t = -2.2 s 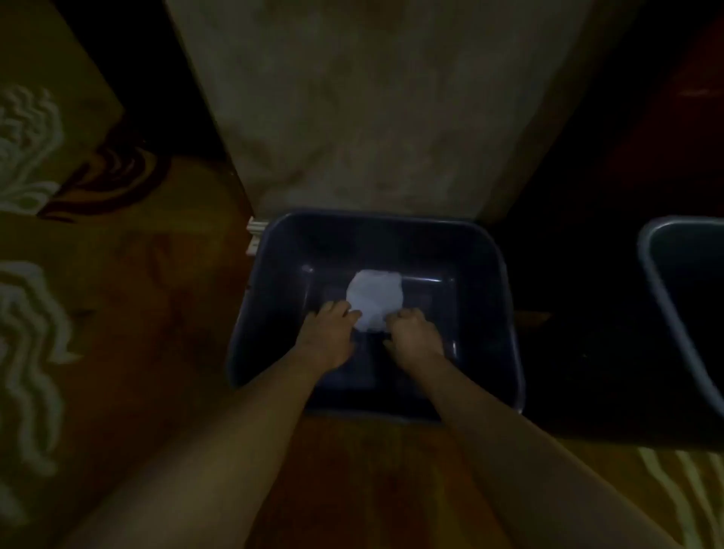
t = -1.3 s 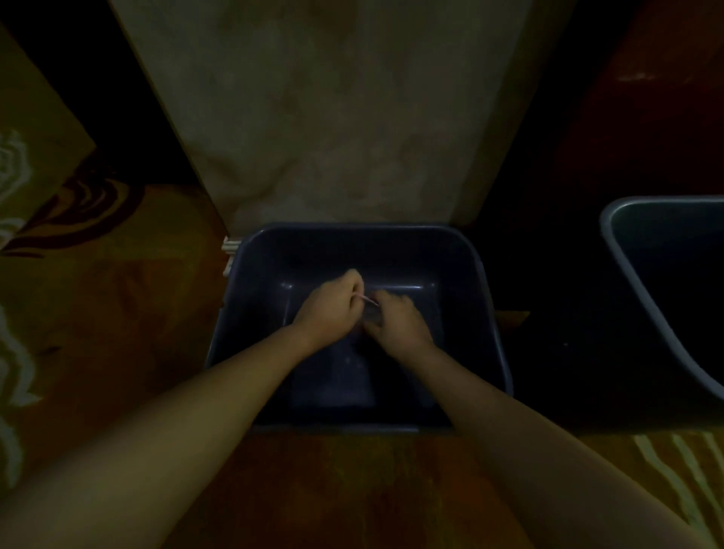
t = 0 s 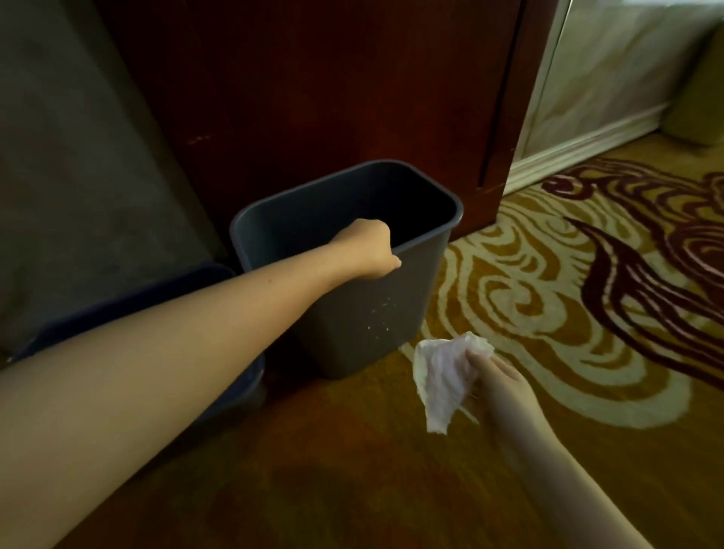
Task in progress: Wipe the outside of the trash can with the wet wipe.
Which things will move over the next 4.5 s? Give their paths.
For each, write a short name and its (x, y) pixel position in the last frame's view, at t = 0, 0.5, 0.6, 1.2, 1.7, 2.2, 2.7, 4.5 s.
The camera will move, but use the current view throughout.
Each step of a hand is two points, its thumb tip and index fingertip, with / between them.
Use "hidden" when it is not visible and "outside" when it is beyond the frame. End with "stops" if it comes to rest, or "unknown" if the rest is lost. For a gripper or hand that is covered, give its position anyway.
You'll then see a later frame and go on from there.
white wet wipe: (446, 374) (429, 270) (434, 224) (516, 321) (543, 343) (502, 243) (572, 359) (521, 368)
gray plastic trash can: (353, 269) (408, 284) (443, 300) (428, 324) (423, 323) (425, 323) (424, 325) (417, 327)
left hand: (397, 255)/(382, 250) (395, 195)/(394, 204) (400, 219)/(408, 228) (388, 245)/(398, 251) (393, 245)/(402, 250) (400, 243)/(410, 248) (392, 246)/(402, 250) (367, 247)/(371, 253)
right hand: (465, 348)/(452, 347) (423, 281)/(433, 219) (400, 263)/(410, 205) (499, 332)/(496, 318) (522, 341)/(550, 327) (501, 262)/(504, 236) (576, 352)/(549, 361) (494, 389)/(504, 355)

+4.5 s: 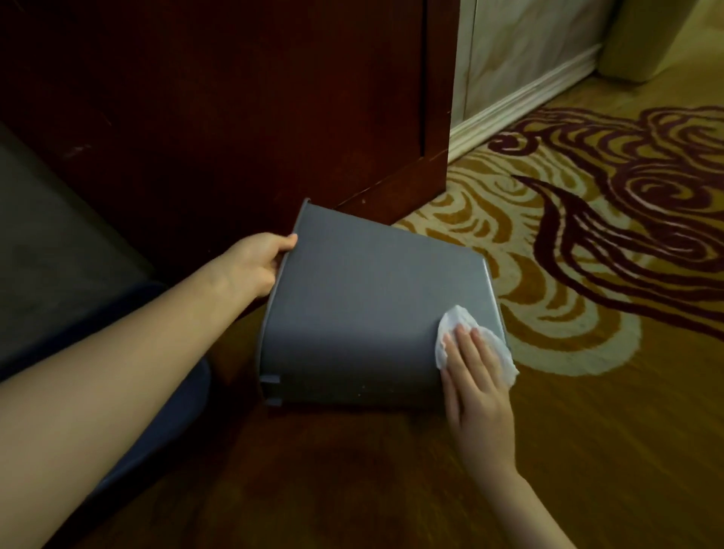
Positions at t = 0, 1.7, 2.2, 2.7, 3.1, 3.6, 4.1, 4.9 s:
white wet wipe: (469, 342) hidden (436, 278) (384, 293) (334, 243) (438, 286) (495, 284) (327, 221)
gray plastic trash can: (376, 311) hidden (373, 294) (386, 310) (409, 298) (381, 304) stops

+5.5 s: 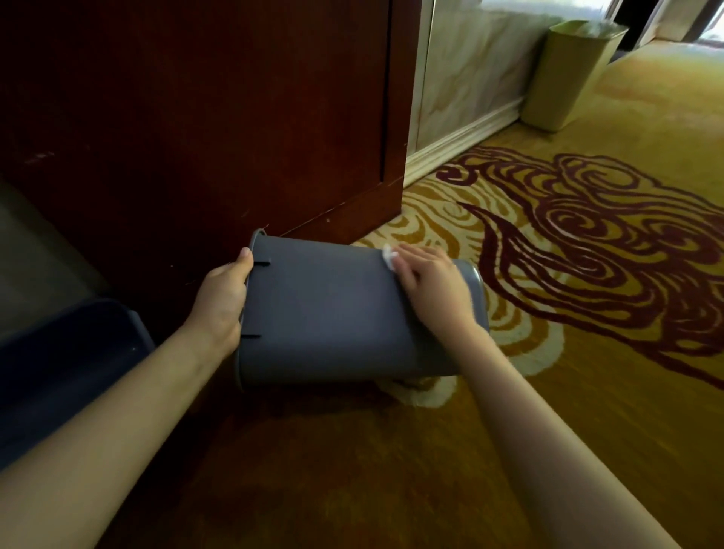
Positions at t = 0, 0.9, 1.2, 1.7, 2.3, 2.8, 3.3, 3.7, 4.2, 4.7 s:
white wet wipe: (390, 257) (391, 334) (492, 326) (435, 344) (390, 291) (350, 325) (282, 322) (436, 303) (334, 355) (430, 277)
gray plastic trash can: (356, 314) (356, 305) (357, 303) (357, 302) (331, 322) (339, 360) (343, 362) (342, 350) (344, 336) (345, 335)
left hand: (248, 246)/(272, 257) (251, 235)/(271, 247) (252, 231)/(271, 244) (251, 229)/(270, 242) (236, 325)/(256, 308) (249, 316)/(260, 317) (242, 317)/(258, 315) (255, 298)/(259, 295) (256, 277)/(260, 270) (263, 272)/(271, 266)
right hand: (395, 254)/(389, 244) (396, 354)/(391, 327) (492, 339)/(501, 317) (448, 363)/(441, 337) (390, 252)/(384, 237) (359, 326)/(355, 320) (273, 343)/(270, 318) (441, 319)/(439, 299) (343, 396)/(329, 359) (437, 304)/(435, 277)

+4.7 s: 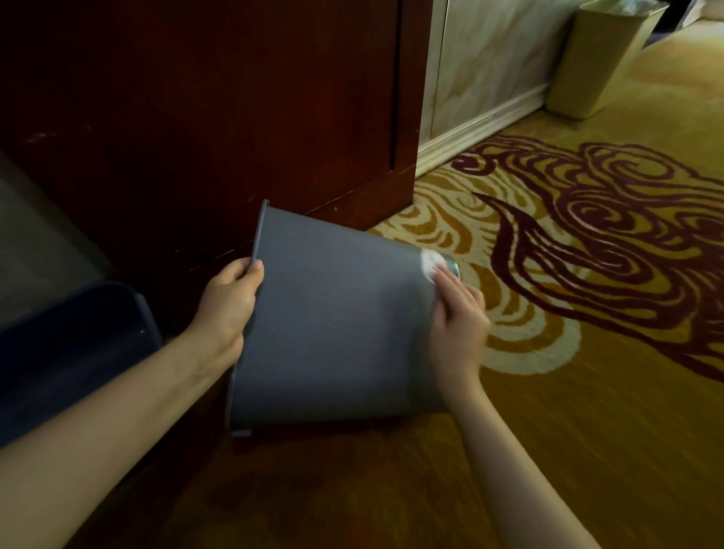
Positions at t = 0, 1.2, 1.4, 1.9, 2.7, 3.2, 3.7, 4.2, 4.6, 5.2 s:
white wet wipe: (432, 266) (429, 291) (419, 309) (452, 262) (457, 276) (408, 251) (309, 181) (483, 247) (320, 278) (502, 323)
gray plastic trash can: (342, 324) (323, 304) (317, 305) (318, 307) (322, 282) (314, 277) (363, 247) (341, 282) (344, 289) (326, 292)
left hand: (258, 256)/(267, 251) (202, 312)/(215, 272) (241, 185)/(264, 190) (265, 188)/(264, 227) (270, 202)/(289, 208) (288, 186)/(298, 193) (258, 228)/(278, 217) (240, 281)/(259, 270) (241, 256)/(265, 246) (252, 241)/(265, 219)
right hand: (438, 294)/(437, 266) (442, 318)/(439, 288) (427, 343)/(426, 307) (453, 290)/(452, 258) (463, 280)/(468, 259) (417, 280)/(411, 248) (318, 212)/(301, 183) (491, 272)/(494, 242) (331, 313)/(319, 280) (503, 323)/(511, 300)

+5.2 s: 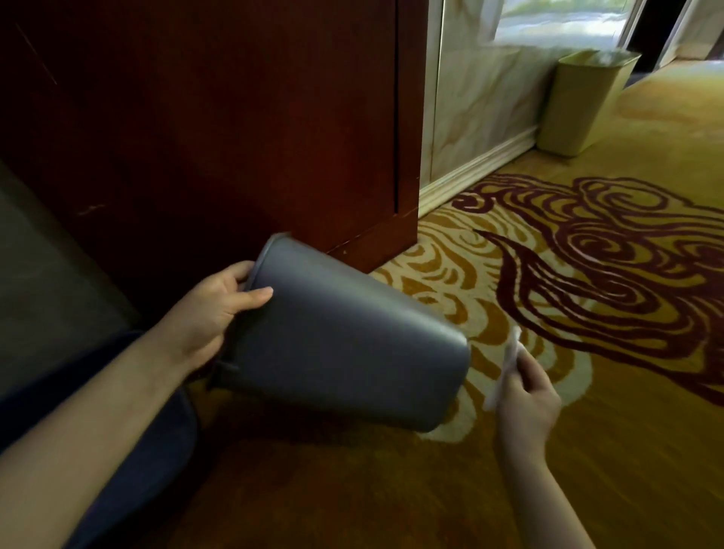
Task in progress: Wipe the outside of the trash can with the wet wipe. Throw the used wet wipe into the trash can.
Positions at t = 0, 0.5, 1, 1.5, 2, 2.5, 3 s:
white wet wipe: (508, 360) (409, 375) (303, 358) (422, 328) (391, 430) (391, 457) (306, 276)
gray plastic trash can: (339, 337) (316, 338) (317, 328) (321, 335) (326, 335) (313, 329) (277, 341)
left hand: (272, 292)/(284, 273) (243, 293)/(259, 284) (248, 277)/(264, 279) (244, 287)/(248, 274) (257, 284)/(265, 271) (246, 311)/(265, 292) (231, 409)/(251, 358)
right hand: (509, 361)/(515, 338) (420, 400)/(415, 375) (324, 386)/(308, 354) (434, 336)/(429, 321) (393, 480)/(394, 425) (397, 426)/(376, 427) (286, 257)/(292, 269)

